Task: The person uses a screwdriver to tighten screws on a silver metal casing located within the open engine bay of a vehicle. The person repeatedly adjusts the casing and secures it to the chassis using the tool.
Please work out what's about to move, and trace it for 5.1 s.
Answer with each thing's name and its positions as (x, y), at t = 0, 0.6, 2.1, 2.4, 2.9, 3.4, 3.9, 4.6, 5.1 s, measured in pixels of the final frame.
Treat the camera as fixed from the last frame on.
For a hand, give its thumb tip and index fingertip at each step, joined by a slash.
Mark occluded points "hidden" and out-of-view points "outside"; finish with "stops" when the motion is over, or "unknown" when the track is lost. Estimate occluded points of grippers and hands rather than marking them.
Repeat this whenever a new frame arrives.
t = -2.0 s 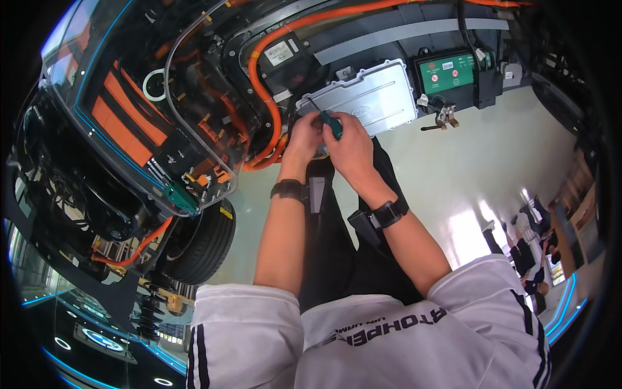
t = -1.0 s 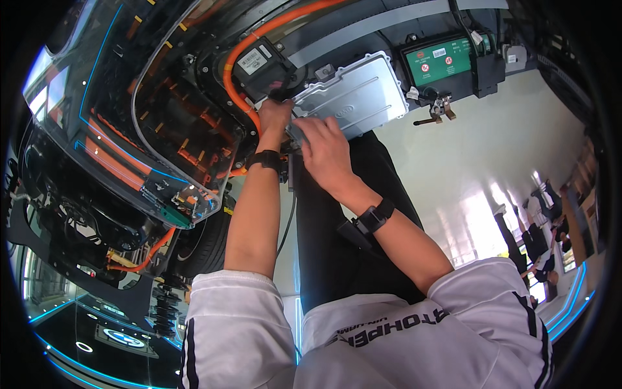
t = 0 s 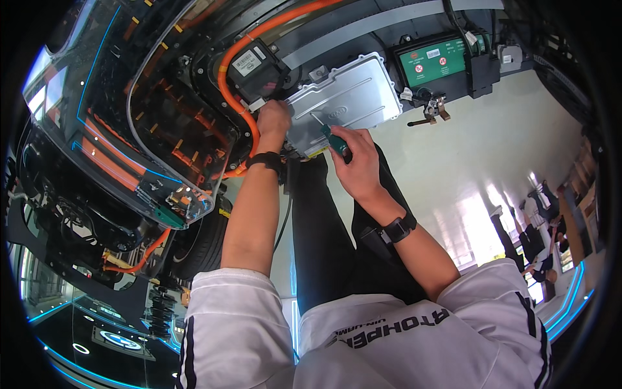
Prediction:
green-handled screwdriver: (333, 139) (329, 142) (342, 146) (342, 143) (336, 152) (308, 164) (310, 158) (288, 151) (276, 152)
left hand: (285, 102)/(277, 109) (283, 102)/(278, 109) (266, 164)/(266, 171) (160, 205)/(163, 210) (157, 206)/(157, 209) (292, 134)/(299, 131) (297, 133)/(296, 125) (287, 129)/(295, 134) (271, 134)/(286, 134)
right hand: (335, 149)/(335, 131) (330, 153)/(331, 134) (339, 153)/(344, 138) (341, 149)/(347, 135) (332, 158)/(339, 145) (306, 168)/(311, 156) (303, 168)/(305, 151) (280, 159)/(287, 142) (267, 164)/(277, 149)

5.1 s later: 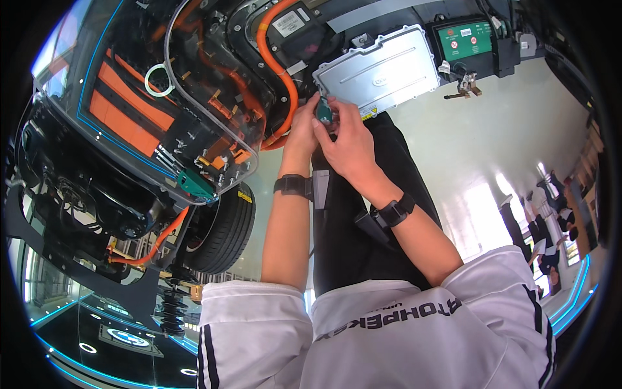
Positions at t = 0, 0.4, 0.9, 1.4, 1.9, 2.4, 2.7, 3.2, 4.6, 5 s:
left hand: (313, 96)/(328, 98) (311, 94)/(326, 101) (323, 97)/(333, 102) (318, 95)/(317, 104) (318, 92)/(323, 101) (324, 93)/(329, 103) stops
right hand: (321, 120)/(330, 105) (320, 110)/(314, 129) (317, 128)/(330, 110) (321, 127)/(329, 108) (325, 120)/(338, 101) (330, 121)/(337, 101) (328, 125)/(340, 106) (326, 125)/(340, 105) (322, 125)/(337, 113) (325, 121)/(341, 108)

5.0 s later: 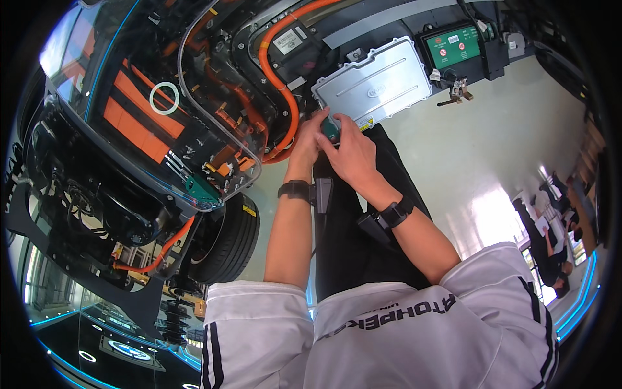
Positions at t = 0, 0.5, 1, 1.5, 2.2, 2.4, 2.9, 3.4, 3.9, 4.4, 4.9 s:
left hand: (321, 109)/(326, 112) (320, 106)/(329, 114) (319, 106)/(329, 114) (317, 105)/(327, 113) (324, 109)/(329, 112) (322, 111)/(326, 114) (319, 112)/(326, 114) (316, 111)/(325, 115) (324, 113)/(328, 122) (311, 101)/(314, 112) (314, 96)/(316, 109)
right hand: (322, 132)/(338, 119) (323, 131)/(338, 114) (317, 136)/(335, 113) (319, 133)/(335, 115) (323, 135)/(337, 119) (323, 133)/(338, 118) (324, 133)/(339, 115) (322, 136)/(336, 115) (319, 142)/(332, 119) (327, 147)/(319, 125) (334, 144)/(325, 126)

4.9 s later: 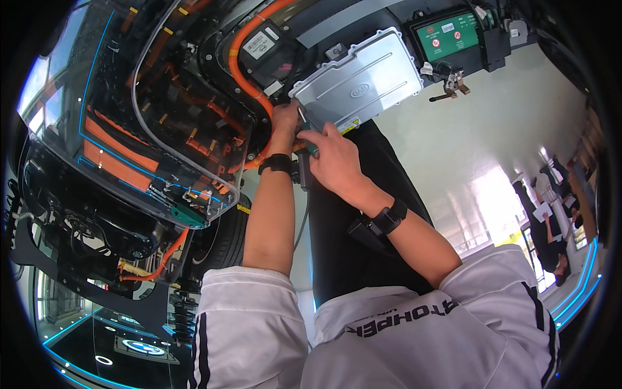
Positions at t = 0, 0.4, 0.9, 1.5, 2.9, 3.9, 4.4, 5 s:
green-handled screwdriver: (310, 139) (328, 168) (363, 211) (362, 201) (453, 163) (397, 106) (406, 109) (420, 130)
small silver screw: hidden (303, 117) (242, 199) hidden hidden hidden hidden hidden
left hand: (296, 97)/(300, 110) (303, 120)/(307, 133) (248, 200)/(251, 205) (177, 190)/(176, 196) (375, 105)/(367, 92) (378, 51)/(359, 29) (382, 53)/(369, 36) (412, 133)/(398, 127)
right hand: (315, 156)/(304, 138) (335, 187)/(323, 170) (377, 230)/(363, 219) (373, 219)/(361, 204) (446, 154)/(444, 154) (392, 100)/(397, 89) (405, 101)/(401, 91) (414, 120)/(408, 130)

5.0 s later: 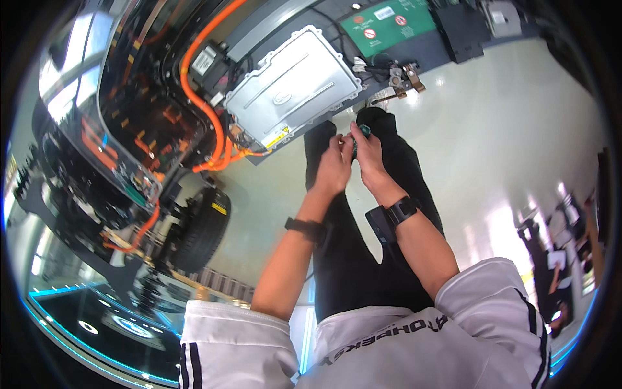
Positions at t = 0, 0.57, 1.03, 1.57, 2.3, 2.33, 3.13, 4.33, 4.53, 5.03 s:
green-handled screwdriver: (360, 138) (342, 166) (334, 157) (336, 149) (269, 135) (270, 134) (292, 132) (266, 129) stops
silver metal casing cover: (292, 89) (292, 89) (292, 89) (292, 89) (286, 91) (286, 91) (285, 110) (286, 87) (286, 89) (286, 106)
left hand: (347, 141)/(339, 135) (347, 171)/(346, 171) (336, 163)/(329, 160) (341, 155)/(333, 154) (280, 138)/(274, 138) (279, 138)/(273, 137) (299, 134)/(293, 133) (274, 130)/(266, 132) stops
right hand: (349, 126)/(346, 138) (345, 124)/(305, 87) (327, 97)/(265, 75) (324, 94)/(269, 93) (258, 108)/(229, 112) (258, 111)/(231, 117) (280, 131)/(263, 142) (315, 25)/(297, 11) (318, 31)/(297, 16) (361, 80)/(301, 60)

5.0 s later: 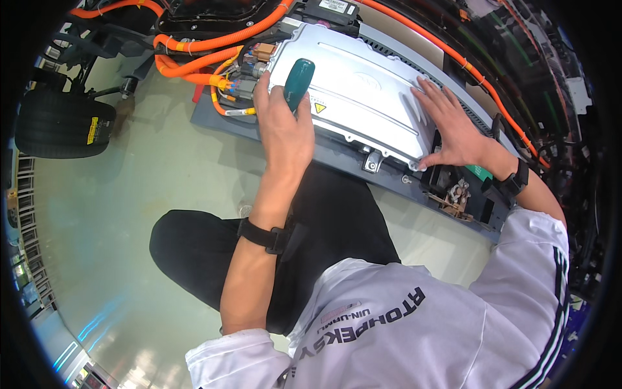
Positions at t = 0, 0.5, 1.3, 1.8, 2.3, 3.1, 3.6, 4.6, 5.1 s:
green-handled screwdriver: (296, 86) (332, 107) (512, 219) (400, 160) (398, 147) (402, 153) (397, 148) (389, 200) (398, 203)
silver metal casing cover: (352, 93) (353, 97) (409, 89) (404, 91) (395, 93) (400, 97) (396, 101) (395, 107) (380, 103)
left hand: (305, 97)/(289, 90) (325, 116)/(317, 109) (440, 214)/(448, 182) (434, 112)/(431, 78) (429, 118)/(428, 91) stops
right hand: (422, 164)/(417, 88) (417, 162)/(397, 112) (495, 218)/(492, 183) (392, 175)/(424, 148) (388, 160)/(421, 147) (389, 151)/(424, 139) (386, 153)/(422, 139) (397, 182)/(401, 177) (411, 186)/(404, 175)

